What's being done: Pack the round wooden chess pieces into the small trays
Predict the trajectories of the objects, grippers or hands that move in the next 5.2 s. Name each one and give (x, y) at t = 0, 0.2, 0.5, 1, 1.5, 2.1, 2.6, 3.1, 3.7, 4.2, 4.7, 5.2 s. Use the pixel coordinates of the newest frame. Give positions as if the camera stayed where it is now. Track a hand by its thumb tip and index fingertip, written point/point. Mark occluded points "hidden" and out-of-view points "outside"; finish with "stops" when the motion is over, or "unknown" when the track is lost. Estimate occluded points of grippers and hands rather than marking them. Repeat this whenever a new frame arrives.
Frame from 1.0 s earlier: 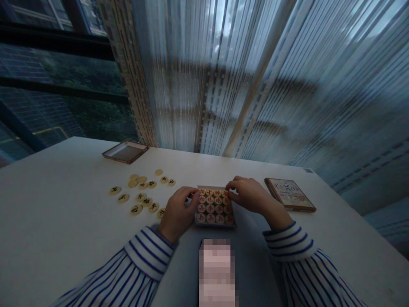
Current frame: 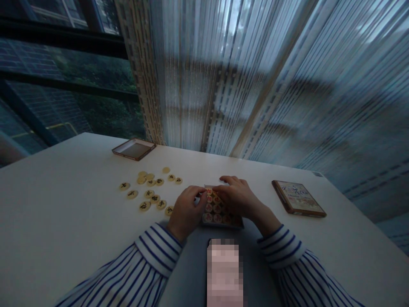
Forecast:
left hand: (205, 193)/(208, 193) (205, 193)/(208, 194) (205, 193)/(208, 194) (205, 194)/(207, 192) (206, 209)/(209, 200) (208, 214)/(210, 202) (208, 217)/(209, 202) (207, 222)/(210, 203) (197, 214)/(196, 212) (171, 213)/(170, 204) (167, 215)/(170, 204) (174, 215)/(174, 207)
right hand: (219, 193)/(212, 189) (219, 193)/(212, 189) (220, 193)/(212, 189) (233, 188)/(225, 181) (240, 217)/(236, 199) (240, 224)/(234, 204) (240, 226)/(235, 204) (239, 226)/(235, 206) (243, 214)/(242, 209) (242, 216)/(239, 211) (239, 218)/(236, 209) (239, 218)/(236, 209)

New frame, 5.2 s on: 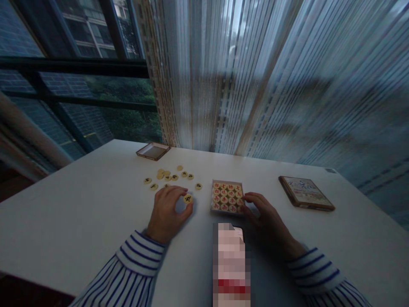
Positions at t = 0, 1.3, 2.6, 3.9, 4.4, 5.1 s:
round wooden chess piece with black character: (188, 199) (224, 197) (239, 212) (236, 213) (244, 205) (242, 208)
left hand: (188, 201)/(188, 194) (228, 204)/(223, 194) (235, 220)/(241, 208) (234, 217)/(238, 210) (226, 204)/(227, 199) (217, 195)/(218, 195)
right hand: (244, 206)/(241, 199) (247, 206)/(242, 201) (240, 213)/(238, 214) (240, 223)/(236, 208) (246, 211)/(243, 201) (244, 213)/(241, 204)

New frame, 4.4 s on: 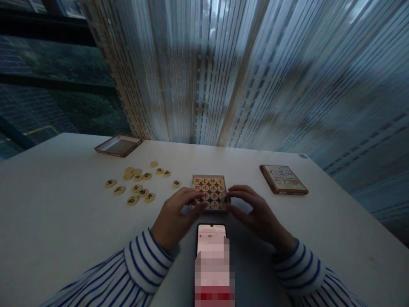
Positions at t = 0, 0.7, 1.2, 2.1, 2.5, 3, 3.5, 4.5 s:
left hand: (205, 203)/(206, 197) (195, 194)/(197, 193) (195, 193)/(197, 192) (195, 193)/(196, 192) (192, 195)/(193, 192) (192, 201)/(193, 194) (189, 206)/(190, 207) (186, 215)/(191, 214)

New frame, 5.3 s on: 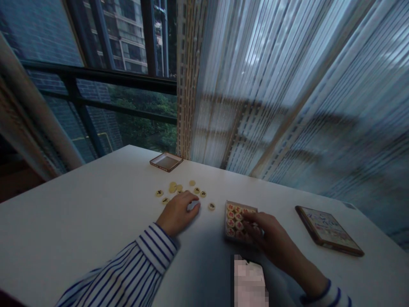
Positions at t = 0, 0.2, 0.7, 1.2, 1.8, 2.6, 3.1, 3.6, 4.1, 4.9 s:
round wooden chess piece with black character: (203, 194) (203, 194) (203, 194) (198, 190) (200, 194) (214, 208) (223, 208) (232, 213) (231, 216) (241, 214)
left hand: (199, 203)/(200, 201) (185, 193)/(186, 191) (178, 191)/(182, 188) (179, 191)/(183, 187) (192, 191)/(197, 188) (212, 209)/(214, 200) (225, 210)/(223, 204) (233, 211)/(231, 207) (231, 214)/(229, 210) (231, 214)/(228, 213)
right hand: (246, 223)/(241, 219) (231, 211)/(227, 207) (203, 193)/(204, 188) (196, 191)/(198, 190) (200, 198)/(194, 190) (220, 213)/(215, 205) (227, 216)/(221, 207) (236, 219)/(229, 211) (233, 221)/(229, 214) (243, 224)/(239, 219)

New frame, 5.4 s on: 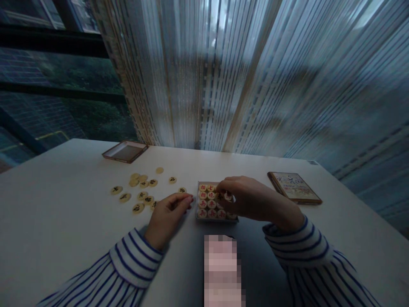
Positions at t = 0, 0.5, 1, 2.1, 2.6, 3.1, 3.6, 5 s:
round wooden chess piece with black character: (219, 195) (223, 208) (222, 209) (222, 210) (221, 211) (221, 212) (222, 213) hidden
left hand: (195, 198)/(193, 199) (196, 201)/(194, 201) (196, 201)/(195, 201) (194, 202)/(195, 203) (194, 202)/(195, 202) (194, 202)/(195, 203) (194, 202)/(195, 203) (188, 211)/(191, 214)
right hand: (220, 201)/(220, 199) (225, 210)/(226, 210) (224, 211)/(226, 211) (225, 213)/(226, 214) (223, 212)/(225, 213) (224, 212)/(226, 215) (231, 207)/(228, 208) (214, 196)/(215, 201)

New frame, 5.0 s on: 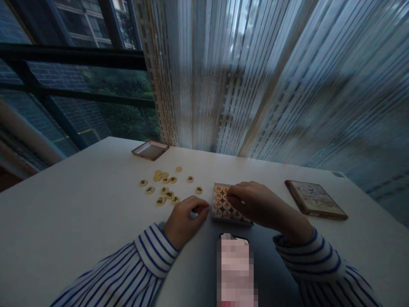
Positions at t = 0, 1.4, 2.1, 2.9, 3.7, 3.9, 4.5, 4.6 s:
round wooden chess piece with black character: (164, 190) hidden (162, 189) (163, 180) (185, 195) stops
left hand: (206, 209)/(209, 212) (163, 189)/(167, 185) (164, 190)/(167, 188) (165, 184)/(166, 174) (185, 201)/(185, 189) stops
right hand: (232, 198)/(232, 202) (200, 194)/(197, 191) (200, 195)/(198, 190) (201, 195)/(197, 191) (192, 199)/(189, 195) stops

